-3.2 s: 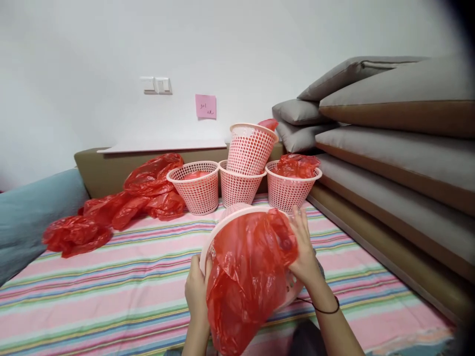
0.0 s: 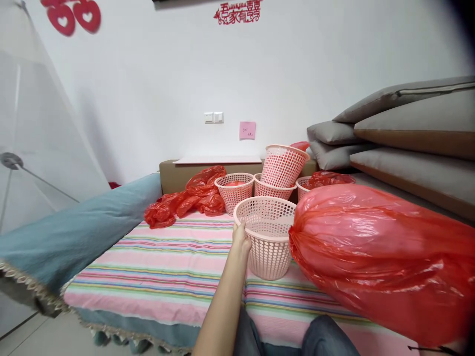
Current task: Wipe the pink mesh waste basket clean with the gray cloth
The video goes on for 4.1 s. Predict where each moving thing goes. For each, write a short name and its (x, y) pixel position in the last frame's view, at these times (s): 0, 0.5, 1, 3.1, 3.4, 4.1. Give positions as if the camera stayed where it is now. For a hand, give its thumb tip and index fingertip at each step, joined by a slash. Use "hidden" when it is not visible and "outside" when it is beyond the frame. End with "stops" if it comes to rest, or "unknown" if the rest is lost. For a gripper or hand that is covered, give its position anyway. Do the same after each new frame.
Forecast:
pink mesh waste basket: (267, 237) (275, 231) (275, 231) (267, 231) (261, 227) (250, 219)
red plastic bag: hidden hidden (229, 291) hidden (196, 227) (196, 227)
left hand: (247, 220)/(242, 215) (250, 220)/(233, 207) (241, 295)/(249, 253) unknown

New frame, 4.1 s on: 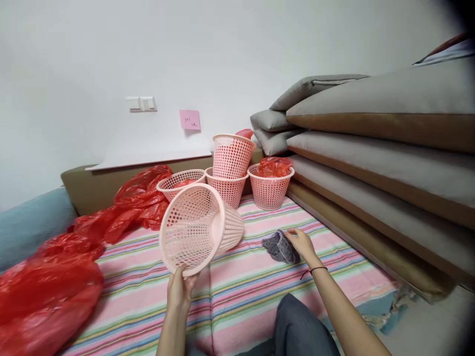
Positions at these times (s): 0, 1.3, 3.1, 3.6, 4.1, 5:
pink mesh waste basket: (200, 228) (202, 226) (209, 225) (238, 226) (238, 229) (237, 235)
gray cloth: (281, 247) (280, 260) (269, 258) (240, 278) (245, 281) (249, 286)
left hand: (188, 264)/(185, 257) (199, 261)/(186, 255) (212, 261)/(203, 254) (220, 264)/(212, 253) unknown
right hand: (280, 230)/(282, 233) (292, 272)/(283, 259) (262, 250)/(259, 233) (235, 259)/(234, 252) (239, 287)/(238, 272) (238, 288)/(239, 288)

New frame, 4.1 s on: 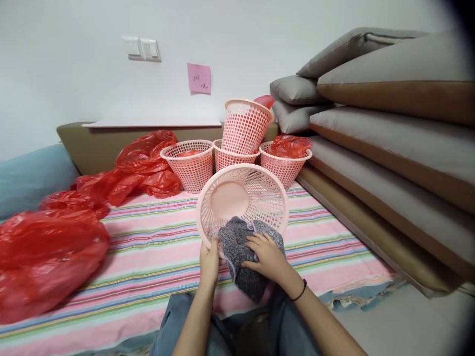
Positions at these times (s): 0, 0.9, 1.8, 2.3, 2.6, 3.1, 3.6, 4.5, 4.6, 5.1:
pink mesh waste basket: (246, 205) (245, 211) (211, 200) (218, 201) (230, 206) (246, 219) (252, 223) (251, 223) stops
gray cloth: (246, 255) (249, 260) (240, 230) (253, 251) (245, 223) (244, 234) (248, 247) (246, 257) stops
right hand: (241, 260)/(239, 246) (238, 261)/(239, 261) (266, 232)/(262, 226) (269, 243)/(272, 258) (261, 224)/(248, 220) (240, 239)/(242, 234) (241, 248)/(242, 243) (240, 246)/(237, 242) (245, 243)/(240, 238) (242, 239)/(245, 237)

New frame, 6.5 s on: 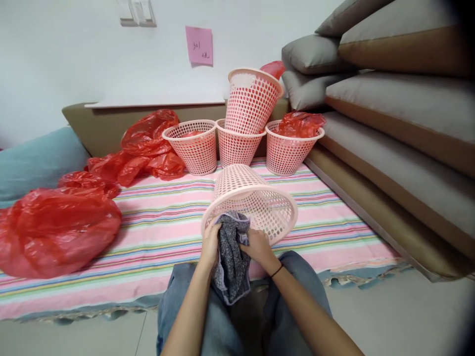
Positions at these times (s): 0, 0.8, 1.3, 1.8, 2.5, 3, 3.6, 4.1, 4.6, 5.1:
pink mesh waste basket: (248, 203) (248, 203) (248, 203) (239, 205) (252, 205) stops
gray cloth: (232, 257) (245, 243) (243, 241) (237, 240) (254, 240) (257, 238) (251, 236) (250, 240) (246, 242) (243, 249)
left hand: (220, 222)/(226, 215) (230, 231)/(239, 227) (226, 216)/(226, 201) (205, 228)/(196, 224) (230, 236)/(230, 228) (233, 233)/(230, 227) (230, 230)/(229, 230) (227, 234)/(226, 228) stops
right hand: (240, 245)/(242, 234) (257, 227)/(246, 216) (259, 225)/(250, 209) (234, 235)/(233, 226) (231, 233)/(229, 230) (236, 230)/(237, 228) (239, 231)/(240, 225) (237, 230)/(238, 223) (236, 231)/(237, 226) (232, 235)/(237, 236)

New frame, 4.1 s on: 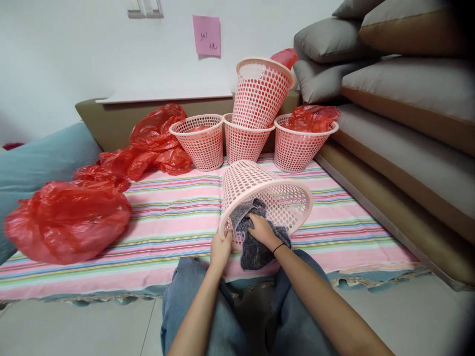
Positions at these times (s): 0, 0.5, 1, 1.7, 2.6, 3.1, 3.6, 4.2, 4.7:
gray cloth: (255, 236) (251, 238) (248, 244) (249, 243) (254, 246) (252, 247) (253, 250) (257, 246) (262, 243)
right hand: (243, 226)/(244, 219) (242, 227)/(242, 222) (237, 230)/(242, 231) (243, 228)/(241, 225) (243, 228)/(245, 222) (242, 230)/(245, 226) (241, 234)/(241, 231) (246, 227)/(248, 225) (261, 225)/(254, 217)

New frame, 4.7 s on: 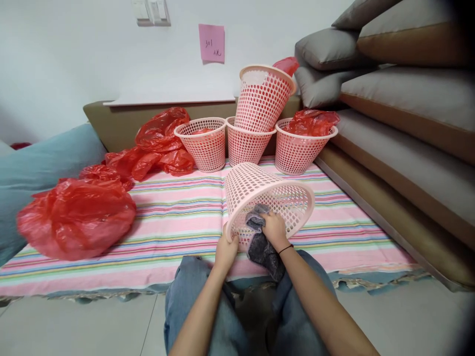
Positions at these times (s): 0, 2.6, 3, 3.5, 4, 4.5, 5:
gray cloth: (263, 243) hidden (258, 247) (263, 248) (263, 223) (258, 233) (261, 241)
left hand: (238, 235)/(236, 225) (230, 228)/(232, 229) stops

